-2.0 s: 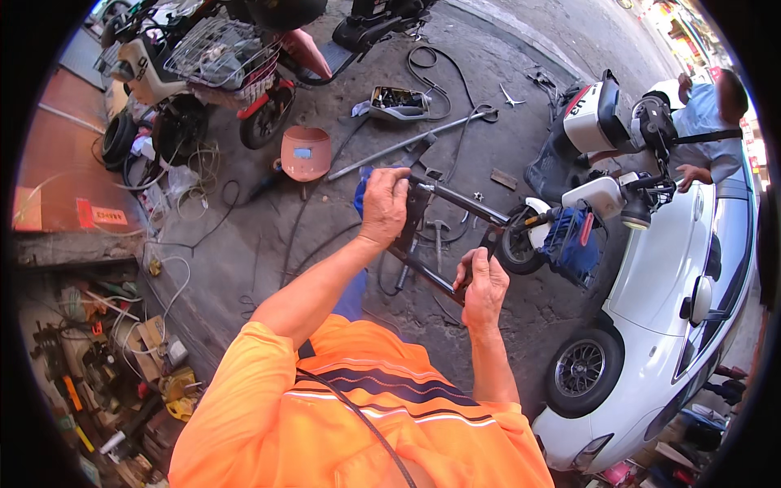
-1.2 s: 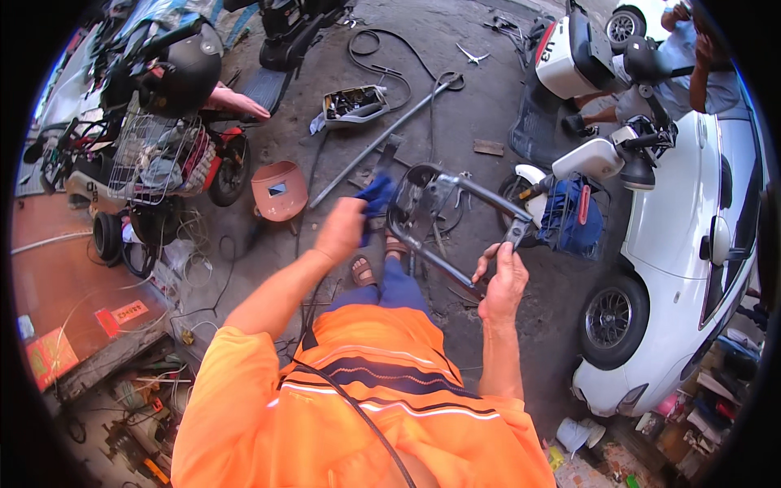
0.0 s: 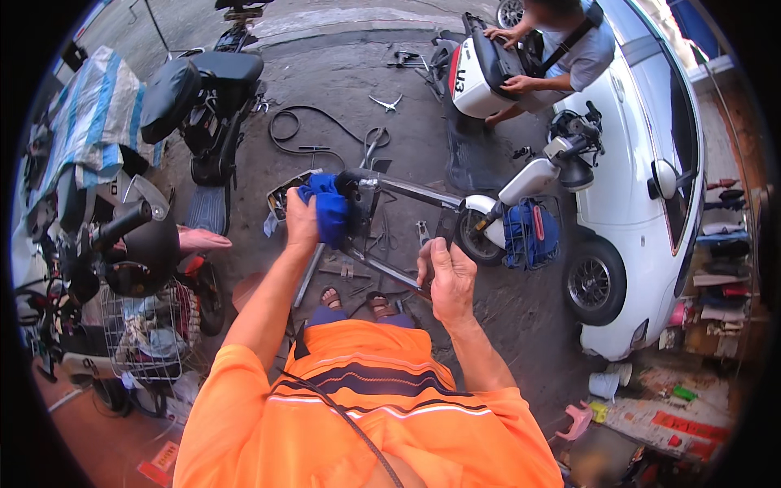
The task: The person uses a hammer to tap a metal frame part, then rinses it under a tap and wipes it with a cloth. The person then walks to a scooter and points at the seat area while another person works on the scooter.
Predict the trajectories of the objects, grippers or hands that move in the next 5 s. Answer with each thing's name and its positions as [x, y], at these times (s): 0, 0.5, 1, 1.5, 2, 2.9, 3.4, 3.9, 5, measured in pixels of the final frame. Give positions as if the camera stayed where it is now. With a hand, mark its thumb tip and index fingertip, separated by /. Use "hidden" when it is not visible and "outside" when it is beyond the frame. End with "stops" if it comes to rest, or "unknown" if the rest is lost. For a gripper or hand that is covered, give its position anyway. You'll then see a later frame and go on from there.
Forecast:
black metal rack frame: [393, 227] [349, 193] [341, 160] [391, 116] [428, 73] [401, 33] [403, 32] [418, 47] [387, 34]
blue cloth: [328, 207] [317, 221] [304, 216] [307, 169] [333, 124] [363, 125] [351, 51] [294, 52] [352, 35]
left hand: [318, 194]/[311, 189] [317, 222]/[319, 214] [313, 197]/[319, 194] [339, 119]/[333, 124] [369, 66]/[383, 73] [379, 55]/[390, 61] outside/[382, 3] [326, 8]/[330, 14] [379, 23]/[379, 28]
right hand: [441, 240]/[423, 256] [367, 228]/[365, 240] [344, 195]/[350, 201] [413, 117]/[417, 126] [470, 72]/[469, 80] [410, 23]/[409, 31] [404, 34]/[406, 41] [421, 47]/[420, 54] [376, 36]/[375, 34]

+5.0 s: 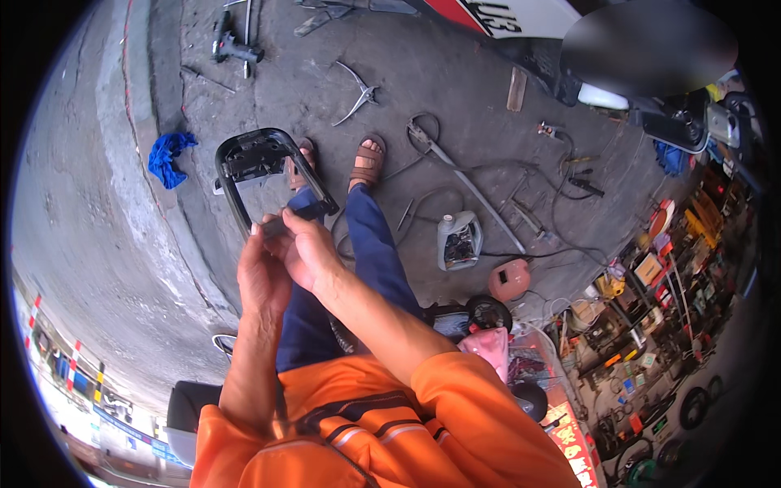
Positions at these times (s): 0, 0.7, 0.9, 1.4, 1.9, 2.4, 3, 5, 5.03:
black metal rack frame: [271, 178] [324, 145] [326, 142] [335, 142] [337, 134] [332, 137] [276, 145] [423, 87] [423, 90]
long gray metal pipe: [478, 195] [478, 195] [478, 195] [478, 195] [466, 186] [463, 207] [455, 208] stops
silver pliers: [364, 93] [364, 93] [364, 93] [364, 93] [364, 93] [364, 93] [352, 86] [267, 103] [267, 103]
left hand: [254, 226]/[270, 217] [289, 168]/[294, 170] [290, 163]/[294, 160] [301, 162]/[304, 159] [300, 155]/[304, 150] [295, 162]/[300, 158] [238, 183]/[245, 177] [415, 67]/[410, 70] [414, 70]/[409, 72]
right hand: [286, 210]/[278, 213] [388, 205]/[388, 200] [405, 185]/[409, 180] [419, 161]/[427, 151] [418, 168]/[427, 161] [406, 191]/[411, 188] [332, 113]/[337, 113] [296, 257]/[292, 257] [298, 257]/[294, 257]

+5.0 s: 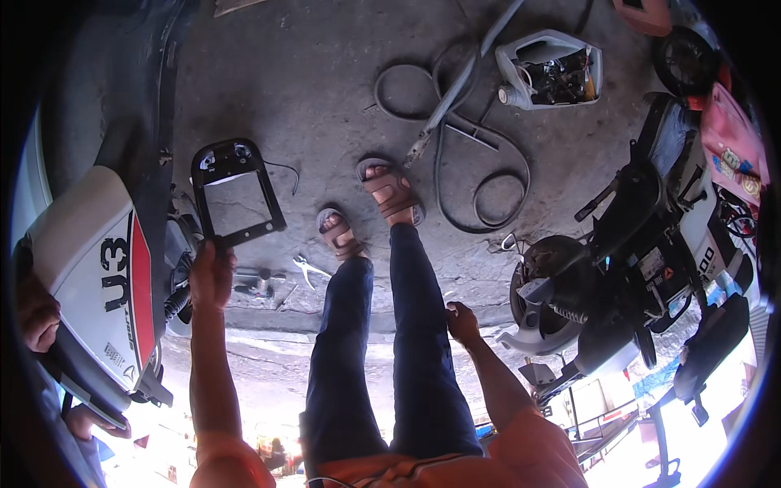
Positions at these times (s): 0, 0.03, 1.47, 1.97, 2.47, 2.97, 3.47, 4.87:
left hand: [207, 241]/[214, 236] [209, 244]/[215, 240] [274, 300]/[267, 292] [258, 386]/[256, 374] [377, 454]/[383, 434] [308, 404]/[282, 393] [287, 399]/[265, 383] [247, 415]/[244, 396]
right hand: [445, 312]/[450, 307] [445, 311]/[450, 306] [424, 345]/[425, 341] [438, 389]/[434, 385] [523, 357]/[521, 348] [549, 389]/[550, 377] [511, 430]/[514, 418] [581, 332]/[575, 327]

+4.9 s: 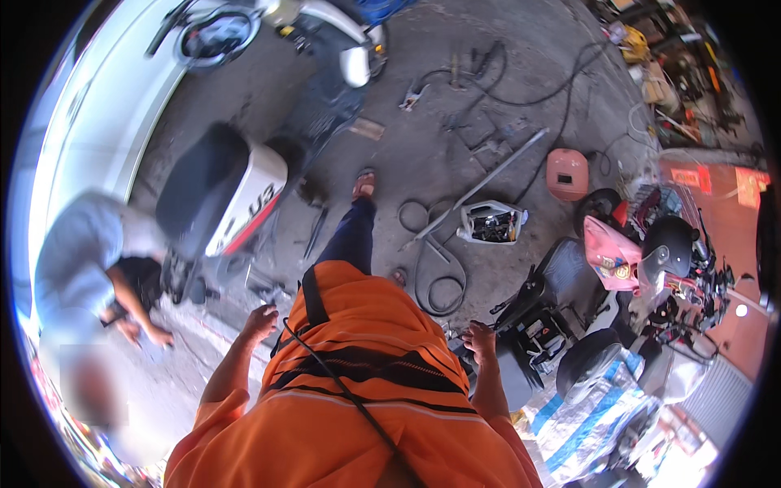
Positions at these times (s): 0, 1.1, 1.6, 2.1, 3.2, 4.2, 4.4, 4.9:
left hand: [276, 313]/[275, 308] [368, 74]/[364, 86] [471, 15]/[463, 23] outside/[494, 1] [610, 31]/[600, 34] [663, 33]/[656, 37] [672, 43]/[663, 46] [666, 39]/[657, 41]
right hand: [470, 326]/[467, 325] [546, 188]/[532, 193] [572, 166]/[563, 170] [555, 169]/[542, 168] [720, 127]/[720, 133] [710, 138]/[713, 149] [737, 158]/[737, 162] unknown

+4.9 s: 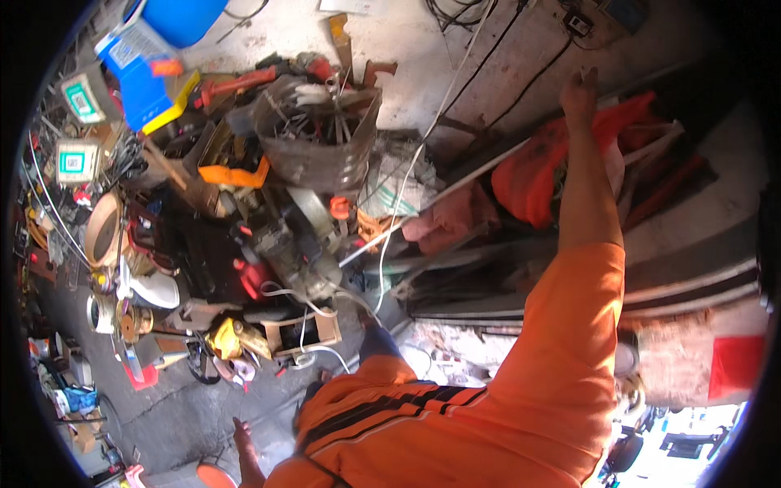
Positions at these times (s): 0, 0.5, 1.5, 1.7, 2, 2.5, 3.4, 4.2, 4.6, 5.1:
left hand: [233, 420]/[247, 425] [245, 394]/[251, 401] [289, 457]/[295, 464] [294, 456]/[301, 463] [324, 460]/[335, 466] [345, 484]/[356, 482] outside/[379, 480] outside outside outside
right hand: [571, 70]/[591, 66] [582, 36]/[597, 37] [440, 154]/[442, 137] [414, 202]/[413, 184] [388, 238]/[383, 219] [314, 235]/[300, 216] [176, 386]/[159, 373] [181, 470]/[171, 462] outside outside

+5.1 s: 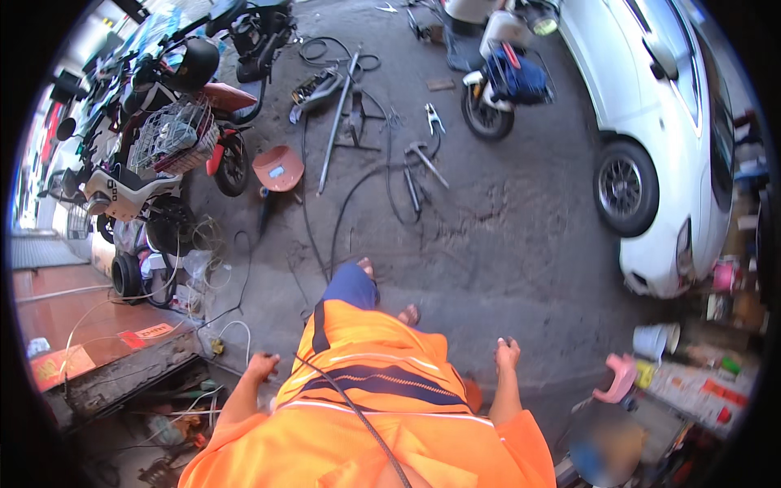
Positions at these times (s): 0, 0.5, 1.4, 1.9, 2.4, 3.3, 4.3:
left hand: [278, 357]/[272, 357] [259, 198]/[244, 199] [313, 92]/[309, 104] [325, 5]/[318, 13] outside outside outside
right hand: [500, 340]/[507, 337] [464, 211]/[472, 213] [462, 27]/[458, 35] [462, 34]/[459, 37] outside outside outside

